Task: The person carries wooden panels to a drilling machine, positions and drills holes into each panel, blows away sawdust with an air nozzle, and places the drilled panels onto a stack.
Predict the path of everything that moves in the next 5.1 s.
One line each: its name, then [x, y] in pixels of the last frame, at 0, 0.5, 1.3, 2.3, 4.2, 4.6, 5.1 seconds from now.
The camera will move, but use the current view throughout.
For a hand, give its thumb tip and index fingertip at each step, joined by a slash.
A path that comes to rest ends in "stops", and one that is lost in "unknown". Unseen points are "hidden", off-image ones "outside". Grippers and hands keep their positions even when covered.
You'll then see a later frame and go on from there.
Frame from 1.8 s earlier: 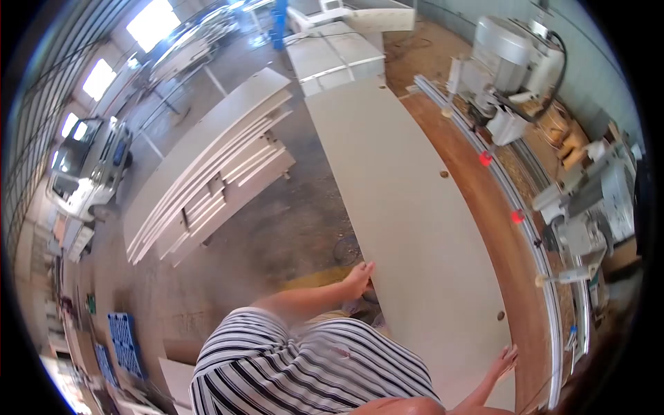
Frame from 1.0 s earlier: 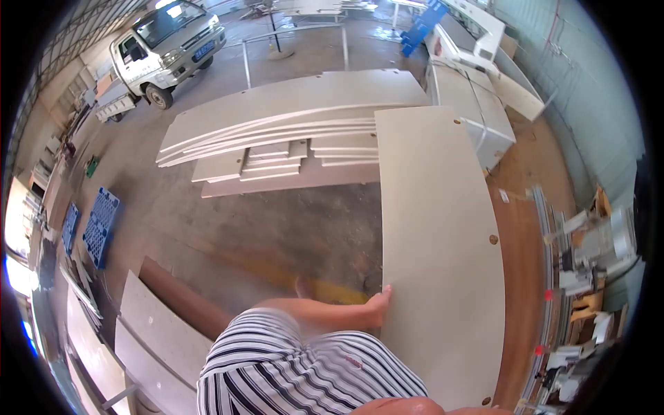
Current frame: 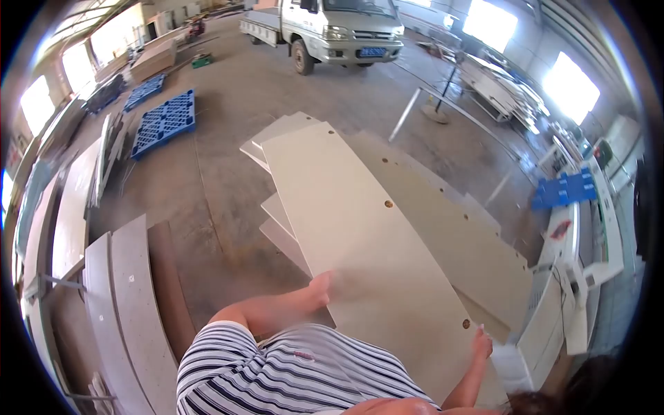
long beige wooden panel: [361, 244] [374, 185] outside stops
long beige wooden panel: [137, 311] [137, 311] [137, 311] [151, 356] [121, 379] outside hidden
left hand: [332, 271]/[341, 274] [364, 223]/[367, 228] outside/[271, 414] outside outside unknown
right hand: [483, 327]/[482, 338] [480, 222]/[485, 226] [271, 338]/[274, 335] [198, 343]/[204, 343] [145, 337]/[148, 344] [172, 400]/[180, 405] outside

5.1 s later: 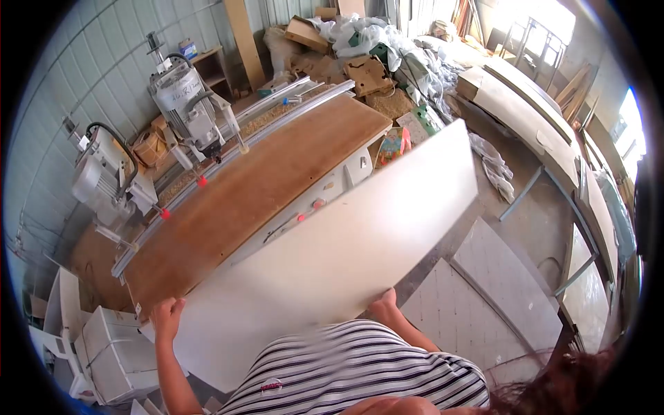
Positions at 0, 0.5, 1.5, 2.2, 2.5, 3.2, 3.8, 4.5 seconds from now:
long beige wooden panel: [327, 259] [306, 192] [341, 138] [319, 144] [313, 160] [313, 133] [313, 141] [314, 139]
yellow air blow gun with long nozzle: hidden hidden [377, 202] [315, 245] [268, 288] [245, 233] [257, 262] [271, 268]
left hand: [182, 303]/[173, 313] [192, 269]/[189, 280] [313, 229]/[295, 211] [327, 243]/[325, 255] [269, 289]/[263, 290] [248, 242]/[242, 240] [267, 254]/[265, 266] [280, 262]/[280, 277]
right hand: [387, 280]/[375, 275] [362, 215]/[349, 213] [366, 194]/[371, 194] [325, 207]/[326, 213] [351, 179]/[353, 188] [343, 156]/[343, 164] stops

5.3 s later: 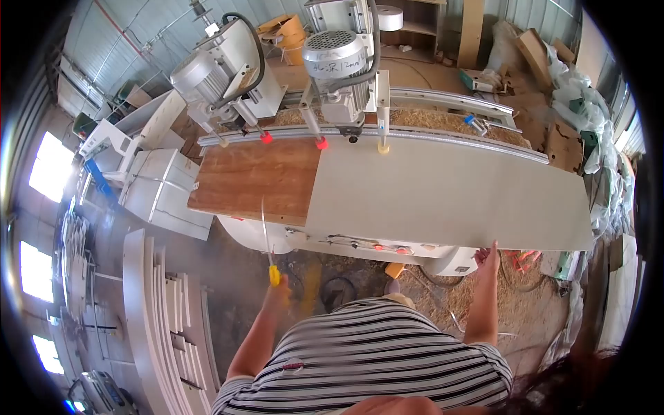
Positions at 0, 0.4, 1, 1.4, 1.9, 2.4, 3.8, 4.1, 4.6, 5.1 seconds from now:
long beige wooden panel: [454, 195] [454, 191] [413, 211] [358, 198] [347, 184] [349, 184] [356, 193] [343, 192] [296, 187] [263, 180]
yellow air blow gun with long nozzle: [274, 275] [308, 232] [248, 250] [245, 243] [267, 240] [270, 259] [315, 229] [307, 228] [264, 221] [238, 217]
left hand: [286, 278]/[285, 282] [324, 229]/[323, 230] [257, 246]/[257, 248] [255, 237]/[258, 239] [275, 245]/[275, 250] [281, 266]/[277, 275] [328, 232]/[327, 233] [319, 229]/[318, 231] [274, 223]/[272, 224] [252, 218]/[251, 220]
right hand: [496, 241]/[485, 246] [508, 241]/[502, 242] [442, 262]/[443, 258] [352, 246]/[353, 241] [340, 228]/[340, 225] [339, 227]/[338, 229] [502, 256]/[519, 220] [494, 255]/[508, 220] [394, 243]/[410, 217] [340, 237]/[354, 214]

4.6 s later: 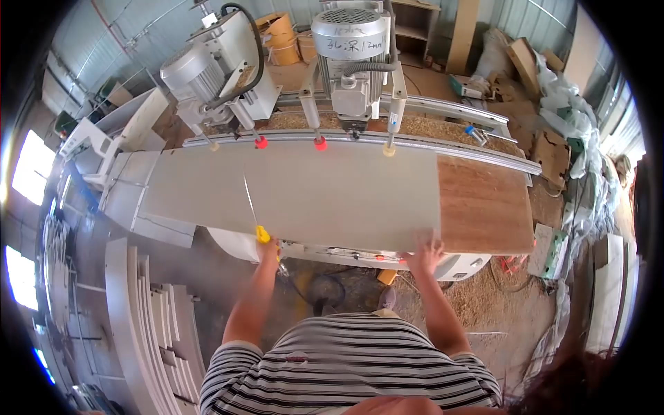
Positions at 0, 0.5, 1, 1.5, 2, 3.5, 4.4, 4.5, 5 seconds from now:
long beige wooden panel: [290, 195] [256, 186] [249, 181] [251, 185] [253, 192] [253, 192] [290, 210] [305, 222] [326, 253]
yellow air blow gun with long nozzle: [262, 234] [234, 229] [244, 241] [258, 298] [226, 302] [432, 289] [456, 282] stops
left hand: [272, 236]/[270, 237] [246, 230]/[245, 231] [251, 241]/[250, 245] [267, 302]/[263, 301] [237, 302]/[238, 309] [338, 266]/[342, 270] [345, 261]/[347, 261] [370, 280]/[371, 280] [280, 275]/[290, 272]
right hand: [402, 255]/[419, 229] [347, 251]/[363, 227] [340, 252]/[356, 224] [339, 251]/[356, 224] [324, 286]/[329, 270] [445, 288]/[435, 289] [449, 265]/[434, 268] [453, 264]/[442, 265] [516, 263]/[526, 260]

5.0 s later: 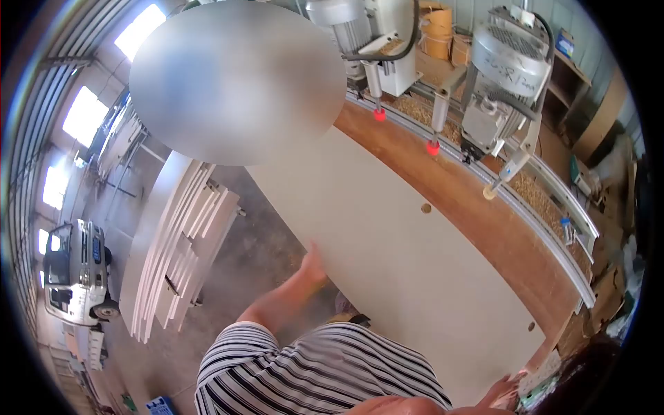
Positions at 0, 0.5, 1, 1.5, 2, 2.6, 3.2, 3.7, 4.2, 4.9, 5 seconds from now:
long beige wooden panel: [379, 249] [365, 245] [219, 251] [149, 266] [129, 251] [130, 336] stops
left hand: [327, 242]/[338, 245] [314, 247]/[320, 252] [215, 275]/[231, 279] [176, 290]/[186, 287] [143, 281]/[147, 278] [152, 281]/[157, 281] [238, 326]/[240, 323] [284, 343]/[282, 338] [337, 373]/[338, 363] [295, 369]/[292, 364] [297, 378]/[292, 370]
right hand: [515, 372]/[524, 377] [498, 270]/[501, 275] [374, 232]/[395, 232] [201, 186]/[218, 180] [156, 182]/[166, 177] [152, 221]/[149, 212] [177, 328]/[180, 325] [223, 371]/[222, 368] [223, 373]/[221, 368] [239, 402]/[242, 399] [242, 409]/[246, 405]

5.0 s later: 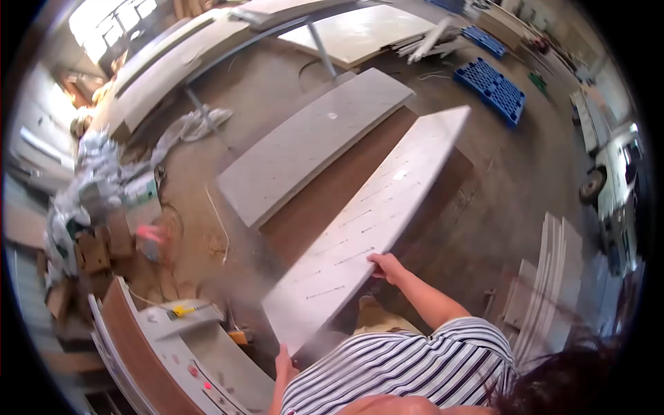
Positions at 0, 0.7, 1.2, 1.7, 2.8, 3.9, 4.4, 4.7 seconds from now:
long beige wooden panel: [368, 223] [357, 194] [325, 276] [285, 363] [173, 368] [142, 344] [139, 364] [139, 366]
yellow air blow gun with long nozzle: [181, 310] [181, 310] [181, 310] [181, 310] hidden [177, 351] outside outside
left hand: [282, 344]/[292, 348] [297, 313]/[281, 307] [273, 410]/[258, 402] outside outside [201, 403]/[188, 411] outside outside
right hand: [370, 257]/[369, 259] [332, 229]/[333, 241] [364, 223]/[352, 230] [301, 297]/[298, 304] [158, 327]/[163, 334] [179, 349]/[179, 350] [165, 361]/[172, 361] [153, 348]/[161, 349]

